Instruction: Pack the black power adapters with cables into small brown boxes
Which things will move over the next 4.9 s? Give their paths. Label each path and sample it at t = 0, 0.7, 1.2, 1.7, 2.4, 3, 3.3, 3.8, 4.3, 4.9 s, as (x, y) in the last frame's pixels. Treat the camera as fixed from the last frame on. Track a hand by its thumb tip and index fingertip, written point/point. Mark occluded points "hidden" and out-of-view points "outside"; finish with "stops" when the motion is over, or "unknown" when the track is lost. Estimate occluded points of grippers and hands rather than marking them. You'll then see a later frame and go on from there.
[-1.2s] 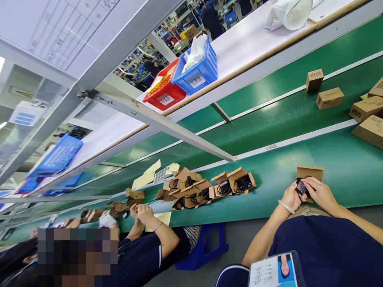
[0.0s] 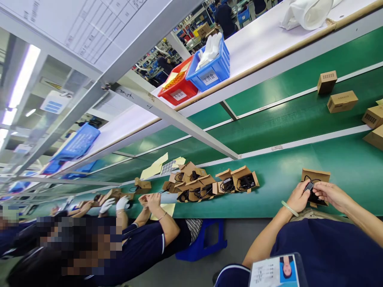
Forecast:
right hand: (312, 188)/(313, 187) (311, 187)/(311, 187) (312, 189)/(313, 188) (309, 188)/(311, 194) (313, 188)/(313, 188) (313, 189)/(312, 189) (314, 188)/(312, 187) (313, 188)/(308, 185) (310, 192)/(310, 195) (313, 189)/(314, 192)

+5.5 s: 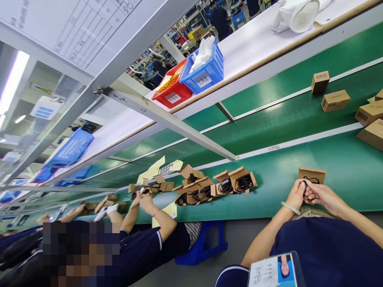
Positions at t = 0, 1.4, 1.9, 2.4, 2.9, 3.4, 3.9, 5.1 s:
black power adapter with cable: (305, 187) (314, 189) (312, 186) (309, 184) (312, 185) (312, 185) (313, 185) (317, 185)
small whitish plastic film: hidden hidden (338, 198) (316, 188) hidden hidden hidden (336, 163)
left hand: (304, 183)/(307, 183) (325, 188)/(321, 187) unknown
right hand: (306, 184)/(306, 192) (318, 190)/(319, 201) (339, 197)/(344, 210) (325, 196)/(312, 192) (330, 194)/(319, 189) (331, 195)/(321, 189) (331, 196)/(320, 191) (342, 159)/(334, 160)

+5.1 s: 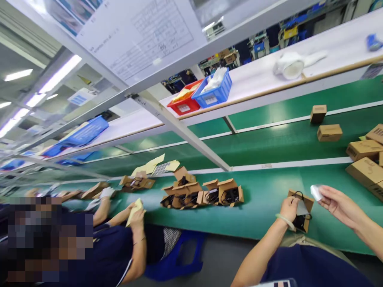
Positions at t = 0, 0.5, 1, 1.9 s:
small brown cardboard box: (300, 210) (297, 207) (294, 207) (249, 184)
black power adapter with cable: (299, 212) (294, 212) (291, 210) (291, 210)
small brown cardboard box: hidden outside outside (333, 207)
small whitish plastic film: (316, 192) outside hidden hidden
left hand: (299, 198)/(301, 205) (296, 216)/(298, 212) (279, 205)/(277, 210) (290, 203)/(290, 206)
right hand: (321, 190)/(315, 189) outside (376, 151)/(381, 149) (337, 199)/(332, 194)

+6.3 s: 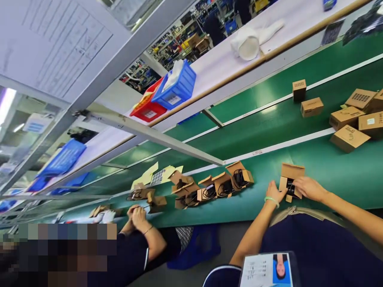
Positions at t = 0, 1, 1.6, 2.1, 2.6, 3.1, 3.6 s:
black power adapter with cable: (291, 187) (295, 190) (295, 190) (282, 190) (284, 191) stops
left hand: (288, 191)/(278, 184) (289, 186)/(289, 186) (285, 187)/(285, 183) (278, 191)/(275, 191) (278, 183)/(288, 189) stops
right hand: (299, 185)/(293, 184) (302, 186)/(299, 186) (310, 188)/(306, 185) (290, 185)/(288, 183) (287, 188)/(283, 188) stops

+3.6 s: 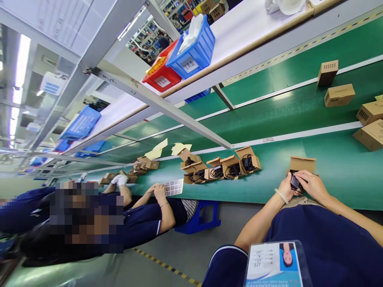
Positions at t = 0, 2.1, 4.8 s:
small brown cardboard box: (248, 161) (248, 161) (237, 158)
black power adapter with cable: (248, 163) (248, 163) (238, 160)
black power adapter with cable: (295, 183) (296, 178) (257, 162)
small brown cardboard box: (371, 136) (371, 136) (339, 148)
left hand: (291, 171)/(298, 179) (289, 168)/(296, 171) (245, 162)/(244, 163)
right hand: (298, 178)/(293, 177) (298, 181)/(302, 188) (331, 161)/(334, 146)

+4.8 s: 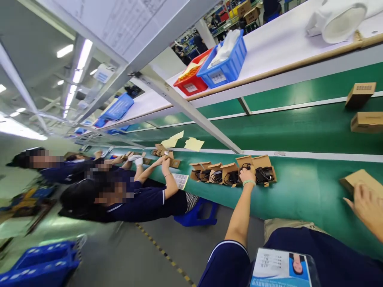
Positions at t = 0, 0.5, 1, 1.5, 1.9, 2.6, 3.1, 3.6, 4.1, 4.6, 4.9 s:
small brown cardboard box: (361, 185) (343, 186) (308, 196) (307, 198) (303, 192) (302, 197) (313, 203) (311, 201) (313, 194) stops
left hand: (252, 173)/(252, 173) (262, 174)/(261, 174) (303, 198)/(300, 190) (300, 199)/(294, 195) (296, 196)/(298, 201) (294, 190)/(295, 194) (304, 197)/(305, 203) (305, 192)/(312, 199) (310, 202)/(304, 192) (299, 195)/(295, 198) (297, 193)/(291, 198)
right hand: (348, 196)/(355, 180) (338, 189)/(351, 184) (314, 202)/(313, 207) (327, 213)/(328, 216) (309, 193)/(308, 192) (316, 205)/(314, 205) (323, 210)/(324, 206) (314, 206)/(321, 193) (321, 183)/(321, 184) (312, 209)/(309, 209) (325, 213)/(322, 212)

